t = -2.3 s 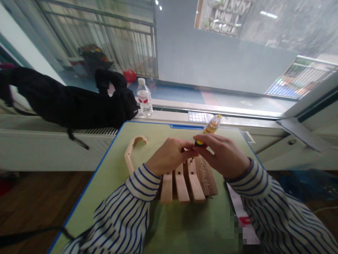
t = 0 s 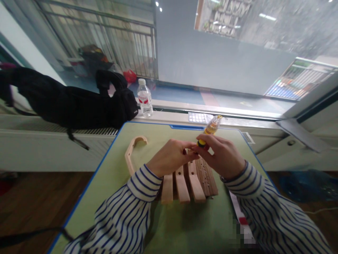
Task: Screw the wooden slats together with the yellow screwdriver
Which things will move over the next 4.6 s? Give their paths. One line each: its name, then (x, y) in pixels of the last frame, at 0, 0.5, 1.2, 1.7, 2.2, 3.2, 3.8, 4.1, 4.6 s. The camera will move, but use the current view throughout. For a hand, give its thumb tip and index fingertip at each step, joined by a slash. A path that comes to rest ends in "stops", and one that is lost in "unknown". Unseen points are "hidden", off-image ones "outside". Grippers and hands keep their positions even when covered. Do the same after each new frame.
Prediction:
right hand: (197, 149)/(197, 141) (200, 150)/(193, 137) (197, 149)/(196, 140) (198, 149)/(198, 141) (203, 151)/(194, 142) (198, 150)/(198, 143) (206, 152)/(199, 136) (206, 151)/(195, 144) (202, 151)/(198, 142)

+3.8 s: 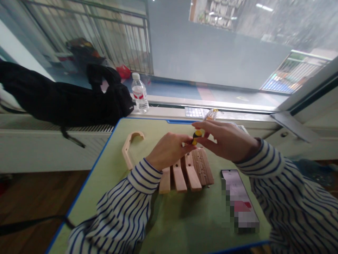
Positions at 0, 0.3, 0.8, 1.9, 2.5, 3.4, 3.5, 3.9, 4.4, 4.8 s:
right hand: (199, 141)/(193, 127) (200, 140)/(189, 134) (196, 140)/(192, 133) (198, 138)/(190, 129) (194, 137)/(193, 133) (193, 138)/(196, 132) (193, 139)/(195, 132) (198, 138)/(191, 131) (196, 137)/(192, 132) (195, 140)/(194, 134)

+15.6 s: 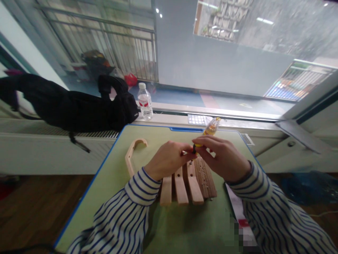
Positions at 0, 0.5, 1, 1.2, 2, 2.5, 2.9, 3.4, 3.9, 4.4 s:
right hand: (200, 150)/(191, 144) (198, 149)/(194, 143) (197, 149)/(196, 144) (197, 150)/(197, 144) (198, 150)/(197, 144) (197, 152)/(199, 148) (198, 152)/(196, 142) (197, 150)/(195, 145) stops

